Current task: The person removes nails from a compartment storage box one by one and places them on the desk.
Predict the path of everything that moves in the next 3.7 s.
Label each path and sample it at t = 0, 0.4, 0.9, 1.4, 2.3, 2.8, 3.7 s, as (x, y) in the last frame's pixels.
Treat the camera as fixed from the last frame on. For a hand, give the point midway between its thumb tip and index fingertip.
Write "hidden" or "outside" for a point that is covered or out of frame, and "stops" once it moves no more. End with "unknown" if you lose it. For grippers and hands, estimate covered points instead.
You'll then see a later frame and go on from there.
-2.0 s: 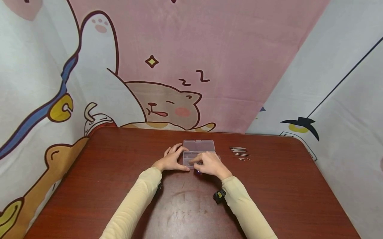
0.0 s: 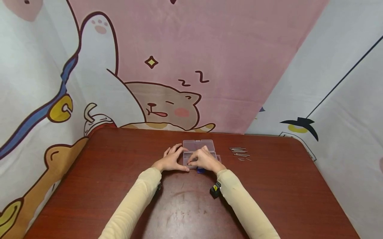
small metal nail: (189, 164) (189, 164) (189, 163) (193, 160) (209, 155) (221, 156) (243, 155)
right hand: (192, 165) (192, 166) (192, 165) (197, 162) (212, 156) (225, 157) (248, 156)

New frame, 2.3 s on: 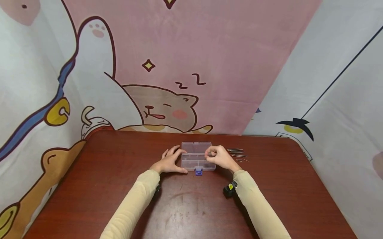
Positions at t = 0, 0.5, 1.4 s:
small metal nail: (206, 156) (219, 157) (241, 156)
right hand: (210, 158) (222, 158) (246, 156)

